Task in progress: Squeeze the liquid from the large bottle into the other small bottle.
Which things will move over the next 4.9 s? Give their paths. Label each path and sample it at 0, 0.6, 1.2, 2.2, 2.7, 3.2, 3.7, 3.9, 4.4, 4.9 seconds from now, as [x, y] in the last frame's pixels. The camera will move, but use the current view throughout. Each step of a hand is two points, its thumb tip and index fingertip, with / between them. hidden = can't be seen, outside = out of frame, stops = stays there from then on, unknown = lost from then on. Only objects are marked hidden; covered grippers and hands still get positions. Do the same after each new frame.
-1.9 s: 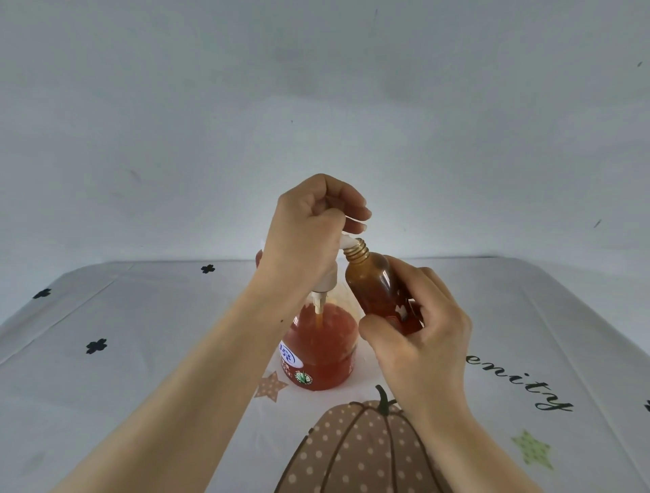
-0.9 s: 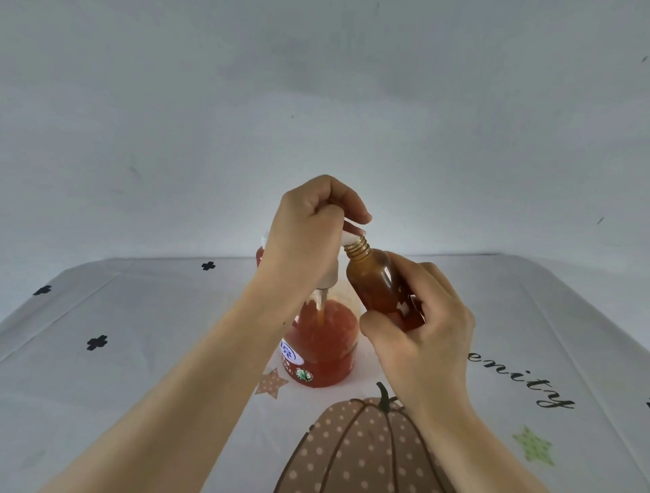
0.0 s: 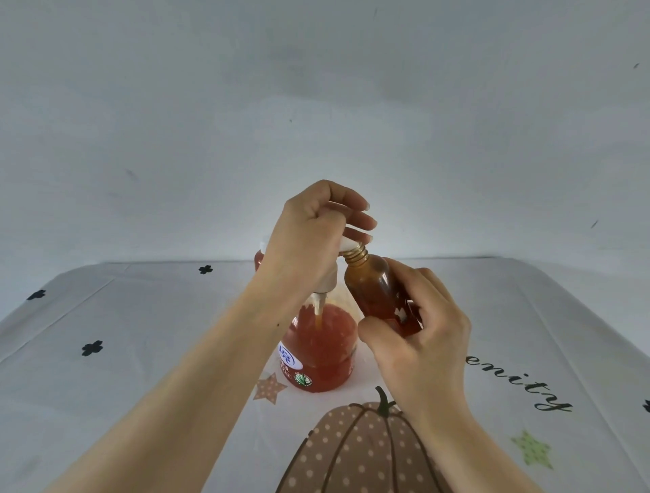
left hand: [324, 231]/[366, 213] [328, 239]/[367, 232] [326, 227]/[356, 214] [329, 243]/[374, 238] [326, 226]/[364, 221] [326, 204]/[351, 204] [327, 227]/[359, 212] [329, 228]/[363, 212] [330, 240]/[373, 236] [328, 226]/[356, 212]
right hand: [357, 323]/[359, 279] [359, 325]/[358, 280] [359, 320]/[360, 270] [354, 323]/[359, 285] [348, 316]/[356, 266] [357, 319]/[362, 262] [357, 316]/[362, 264] [357, 320]/[360, 269] [359, 327]/[357, 285] [353, 317]/[362, 261]

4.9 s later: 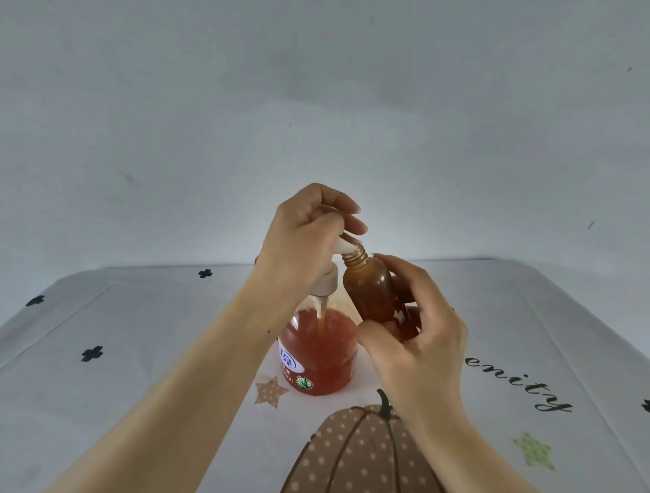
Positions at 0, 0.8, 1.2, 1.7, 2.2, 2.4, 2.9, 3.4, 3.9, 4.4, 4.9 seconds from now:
left hand: [329, 230]/[356, 215] [328, 232]/[364, 222] [326, 243]/[372, 242] [327, 232]/[358, 223] [328, 234]/[361, 221] [330, 233]/[365, 225] [330, 242]/[374, 247] [326, 231]/[365, 228] [325, 231]/[359, 221] [321, 227]/[364, 216] [331, 239]/[374, 244]
right hand: [355, 320]/[364, 263] [361, 329]/[359, 279] [353, 327]/[355, 293] [353, 320]/[360, 269] [359, 321]/[356, 276] [358, 323]/[355, 277] [352, 324]/[355, 293] [356, 322]/[356, 280] [355, 319]/[356, 275] [356, 318]/[355, 275] [352, 321]/[355, 289]

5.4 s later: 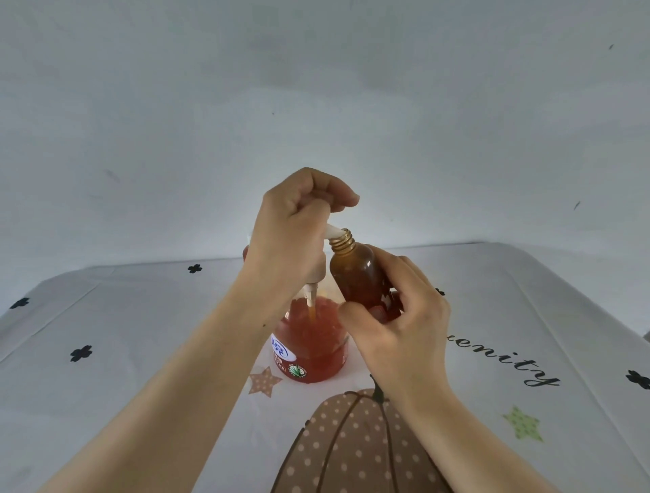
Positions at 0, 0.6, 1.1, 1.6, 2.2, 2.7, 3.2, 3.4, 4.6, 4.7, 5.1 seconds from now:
left hand: [308, 217]/[349, 201] [309, 216]/[346, 199] [312, 225]/[348, 214] [318, 230]/[356, 232] [315, 219]/[345, 213] [315, 219]/[347, 210] [320, 228]/[358, 233] [317, 229]/[357, 230] [315, 219]/[348, 208] [315, 220]/[349, 210] [320, 227]/[354, 221]
right hand: [342, 300]/[342, 261] [343, 301]/[340, 262] [340, 306]/[341, 267] [343, 310]/[341, 276] [341, 304]/[338, 266] [338, 304]/[337, 263] [340, 310]/[339, 276] [336, 308]/[339, 274] [337, 303]/[336, 264] [335, 303]/[337, 266] [333, 308]/[335, 275]

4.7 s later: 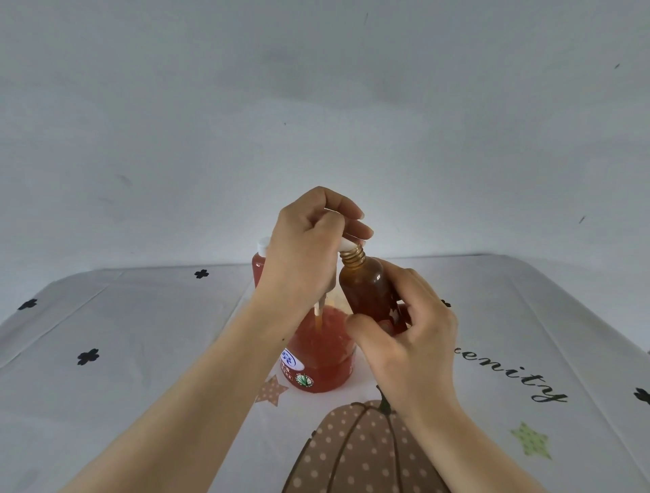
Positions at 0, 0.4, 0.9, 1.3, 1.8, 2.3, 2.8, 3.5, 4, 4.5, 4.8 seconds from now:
left hand: [326, 230]/[361, 221] [331, 237]/[365, 232] [328, 236]/[366, 237] [328, 225]/[360, 221] [326, 229]/[362, 224] [331, 239]/[368, 247] [323, 226]/[360, 218] [323, 225]/[359, 220] [326, 238]/[371, 234] [321, 232]/[358, 225] [324, 226]/[357, 218]
right hand: [345, 313]/[349, 276] [343, 318]/[346, 285] [351, 316]/[350, 279] [350, 315]/[344, 271] [348, 311]/[346, 270] [355, 321]/[350, 280] [346, 316]/[350, 260] [347, 315]/[360, 279] [345, 322]/[361, 280] [354, 316]/[361, 275] [354, 312]/[357, 267]

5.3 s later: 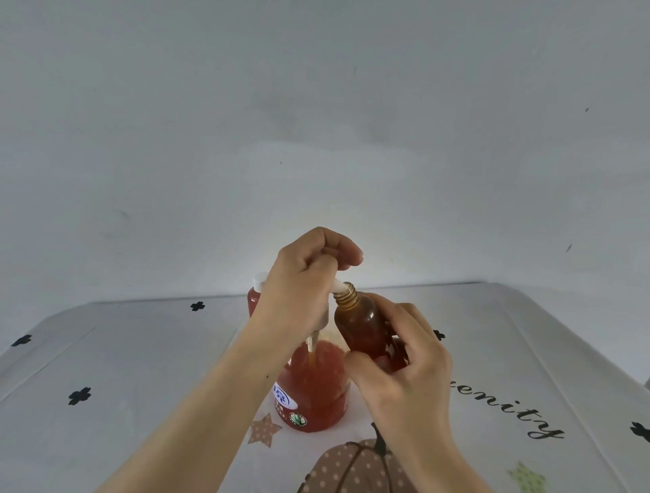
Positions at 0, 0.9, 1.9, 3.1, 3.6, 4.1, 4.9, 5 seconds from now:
left hand: [319, 268]/[357, 261] [318, 264]/[354, 258] [317, 266]/[354, 260] [320, 262]/[334, 258] [319, 267]/[346, 258] [317, 278]/[349, 279] [318, 270]/[353, 265] [318, 269]/[354, 265]
right hand: [343, 357]/[341, 306] [333, 351]/[339, 302] [336, 352]/[338, 305] [343, 342]/[334, 312] [351, 347]/[338, 305] stops

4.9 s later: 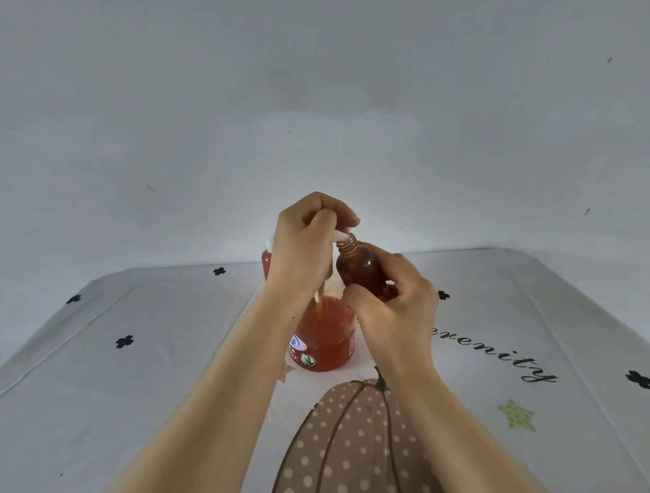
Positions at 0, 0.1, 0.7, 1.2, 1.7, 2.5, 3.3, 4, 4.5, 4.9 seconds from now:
left hand: [323, 228]/[354, 222] [323, 227]/[354, 221] [320, 230]/[353, 230] [324, 225]/[350, 218] [325, 233]/[357, 233] [323, 229]/[349, 225] [321, 234]/[353, 237] [322, 223]/[350, 217] [320, 225]/[349, 225] [321, 235]/[354, 236]
right hand: [350, 292]/[341, 256] [349, 293]/[340, 256] [349, 297]/[339, 255] [350, 300]/[349, 262] [349, 304]/[351, 271] [346, 296]/[351, 260] [348, 305]/[350, 274] [347, 295]/[352, 259] [347, 300]/[349, 262] [347, 304]/[350, 271]

